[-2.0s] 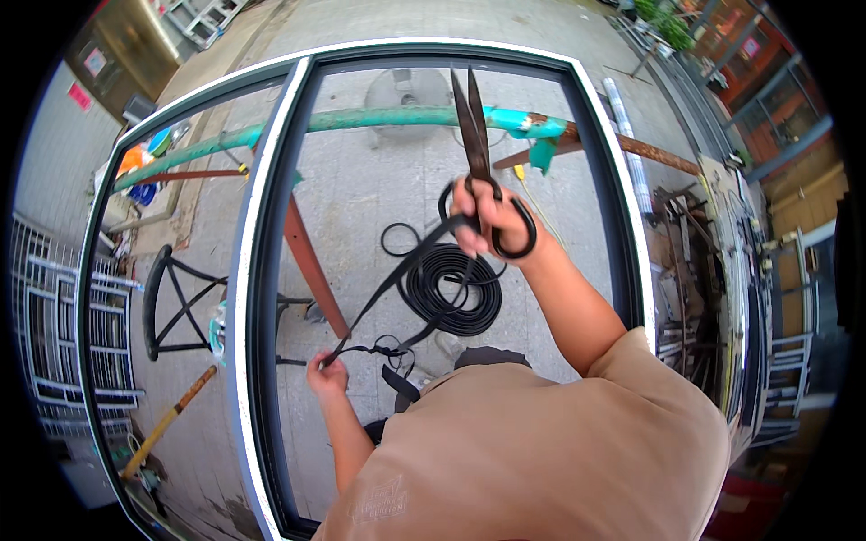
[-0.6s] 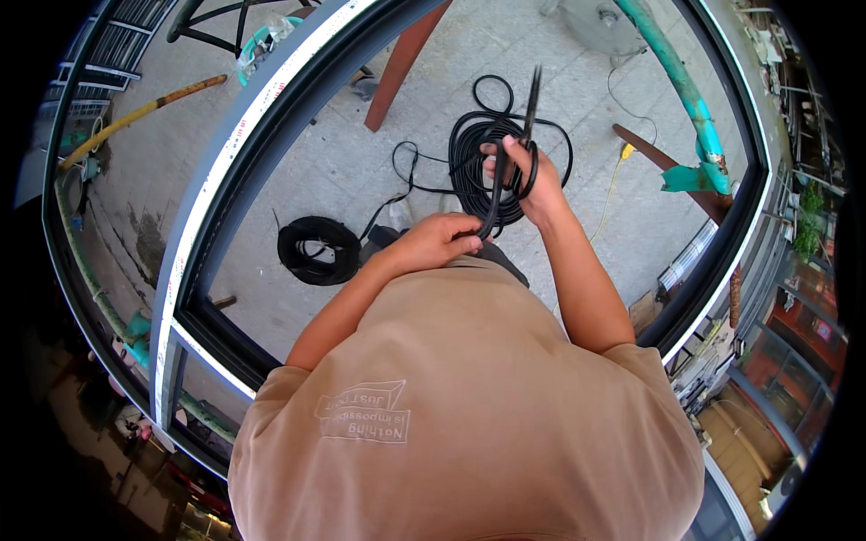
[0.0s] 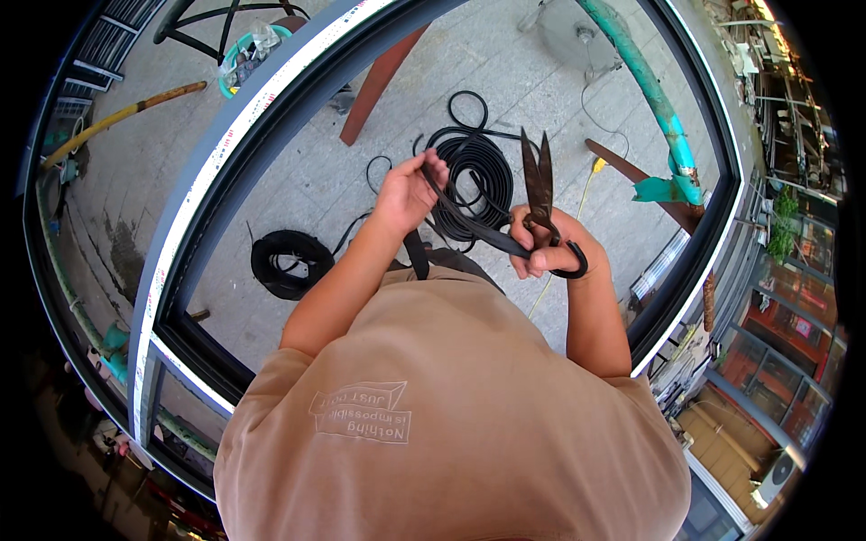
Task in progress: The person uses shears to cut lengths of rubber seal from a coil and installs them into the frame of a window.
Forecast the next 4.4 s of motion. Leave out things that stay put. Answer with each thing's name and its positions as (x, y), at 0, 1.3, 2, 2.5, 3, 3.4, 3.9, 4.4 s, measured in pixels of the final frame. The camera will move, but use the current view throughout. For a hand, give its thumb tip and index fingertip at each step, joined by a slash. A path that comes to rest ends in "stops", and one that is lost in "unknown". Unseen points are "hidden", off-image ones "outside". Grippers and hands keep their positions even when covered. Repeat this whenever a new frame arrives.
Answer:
large black metal shears: (540, 210) (561, 164) (480, 136) (469, 145) (427, 123) (340, 110) (269, 112) (280, 85)
black rubber seal strip: (467, 220) (364, 199) (454, 186) (422, 165) (363, 165) (287, 156) (226, 162) (231, 155)
left hand: (419, 153)/(434, 154) (342, 183)/(357, 180) (437, 219)/(449, 204) (397, 155)/(409, 144) (342, 161)/(351, 157) (272, 157)/(272, 152) (213, 179)/(210, 167) (208, 167)/(220, 141)
right hand: (537, 263)/(531, 243) (541, 164)/(552, 173) (442, 158)/(455, 155) (446, 187)/(454, 184) (398, 164)/(409, 162) (316, 161)/(328, 155) (263, 181)/(270, 154) (269, 166)/(277, 133)

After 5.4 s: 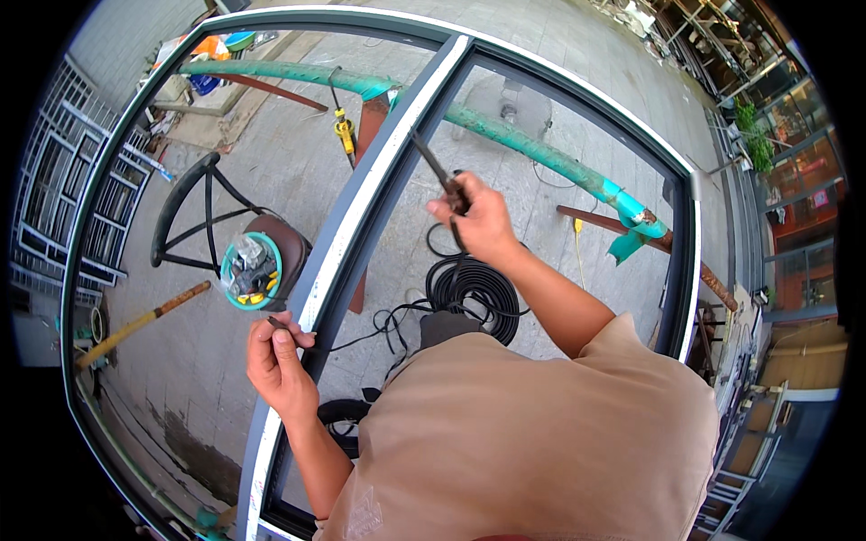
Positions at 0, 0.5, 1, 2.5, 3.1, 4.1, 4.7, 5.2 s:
large black metal shears: (452, 193) (536, 122) (537, 123) (556, 117) (539, 115) (532, 133) (506, 159) (514, 122)
black rubber seal strip: (298, 338) (318, 242) (324, 235) (369, 181) (340, 228) (353, 205) (418, 104) (425, 92)
left hand: (278, 329)/(286, 320) (303, 223)/(312, 216) (316, 220)/(321, 210) (365, 188)/(368, 177) (336, 206)/(343, 197) (343, 195)/(344, 192) (414, 99)/(412, 94) (422, 88)/(420, 84)
right hand: (429, 209)/(452, 199) (528, 133)/(546, 133) (529, 132)/(543, 129) (546, 118)/(560, 111) (536, 129)/(550, 123) (529, 148)/(539, 139) (523, 168)/(528, 150) (508, 126)/(518, 139)

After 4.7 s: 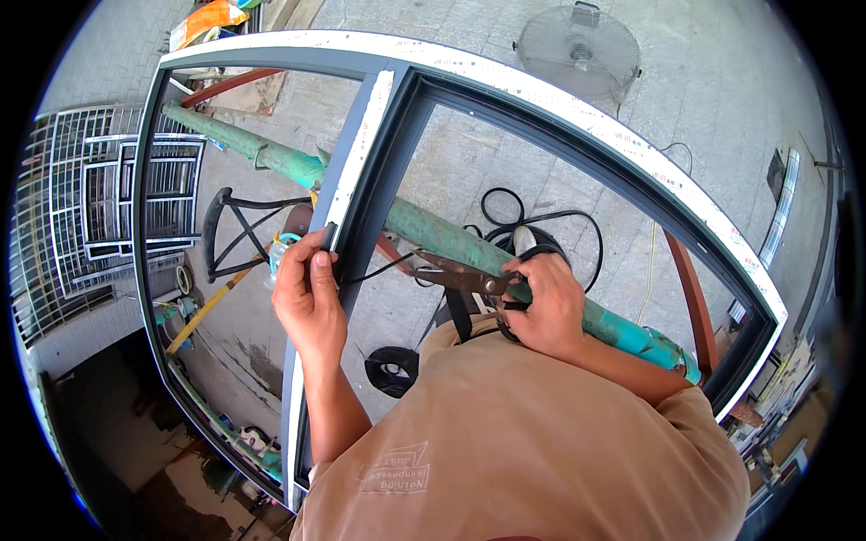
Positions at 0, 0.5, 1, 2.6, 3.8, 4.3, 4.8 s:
large black metal shears: (482, 283) (507, 217) (504, 161) (380, 44) (376, 52) stops
black rubber seal strip: (327, 257) (343, 215) (348, 216) (354, 201) (386, 212) (395, 203) (388, 196)
left hand: (320, 254)/(320, 237) (336, 213)/(337, 197) (337, 217)/(342, 203) (346, 201)/(356, 190) (386, 243)/(358, 202) (375, 270)/(380, 257) (367, 266)/(367, 248)
right hand: (508, 294)/(516, 276) (479, 251)/(511, 245) (499, 195)/(528, 189) (400, 59)/(408, 37) (397, 170)/(401, 179) (427, 120)/(434, 131) (426, 111)/(426, 129)

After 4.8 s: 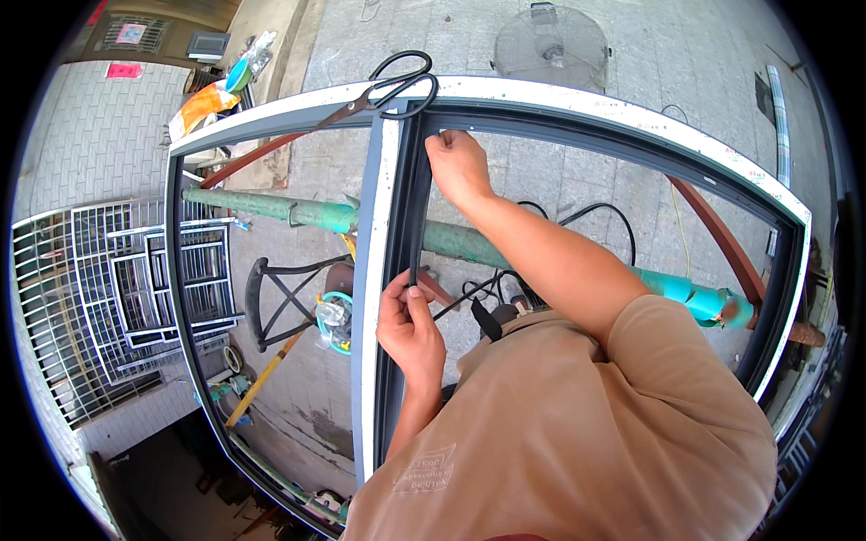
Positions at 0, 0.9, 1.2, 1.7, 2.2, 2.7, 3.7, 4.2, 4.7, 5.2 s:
black rubber seal strip: (419, 223) (419, 221) (416, 222) (417, 231) (413, 235) (417, 233) (420, 236) (416, 232) (408, 239) (404, 239)
left hand: (415, 288)/(411, 273) (417, 280)/(414, 267) (414, 280)/(412, 269) (414, 280)/(409, 255) (407, 283)/(407, 252) (417, 276)/(410, 256) (428, 269)/(415, 249) (435, 270)/(413, 245) (424, 269)/(407, 246) (418, 265)/(402, 245)
right hand: (433, 141)/(437, 157) (428, 136)/(433, 161) (426, 144)/(433, 164) (427, 155)/(434, 170) (422, 175)/(430, 178) (411, 193)/(422, 196) (416, 215)/(428, 212) (414, 208)/(430, 212) (405, 225)/(423, 209) (396, 228)/(405, 211)

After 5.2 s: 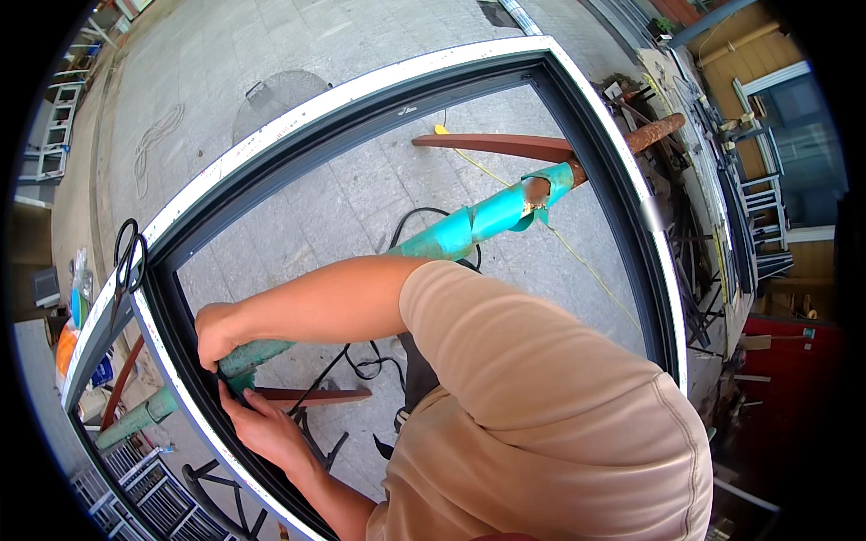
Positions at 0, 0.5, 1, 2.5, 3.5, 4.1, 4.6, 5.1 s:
black rubber seal strip: (225, 379) (236, 391) (275, 407) (276, 448) (278, 446) (271, 429) (282, 415) (304, 419)
left hand: (243, 393)/(223, 384) (277, 404)/(236, 402) (323, 449)/(334, 439) (302, 467)/(302, 455) (304, 466)/(304, 453) (300, 455)/(301, 444) (311, 443)/(312, 433) (349, 451)/(351, 441)
right hand: (216, 374)/(216, 354) (216, 377)/(219, 355) (219, 356)/(220, 343) (221, 367)/(219, 356) (214, 358)/(222, 346) (223, 347)/(232, 320) (243, 385)/(267, 392) (239, 368)/(253, 376)

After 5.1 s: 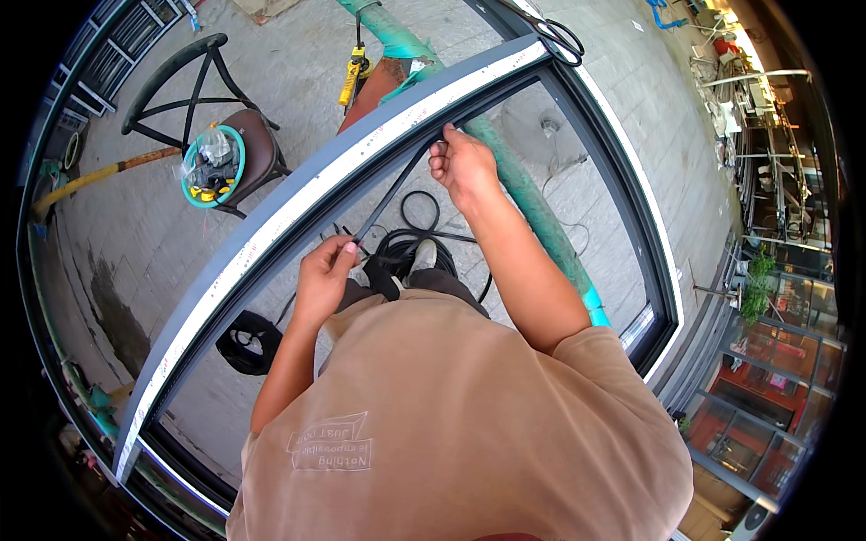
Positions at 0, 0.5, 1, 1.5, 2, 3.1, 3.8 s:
black rubber seal strip: (391, 193) (395, 197) (396, 193) (395, 194) (392, 198) (400, 204) (379, 214)
left hand: (353, 246)/(357, 245) (356, 253)/(364, 253) (355, 247)/(361, 248) (349, 247)/(358, 246) (352, 243)/(359, 245) (372, 245)/(379, 244) (346, 261)/(353, 263)
right hand: (446, 126)/(439, 141) (467, 116)/(462, 130) (473, 113)/(465, 128) (452, 129)/(441, 147) (444, 130)/(435, 154) (438, 148)/(439, 158) (423, 151)/(420, 169)

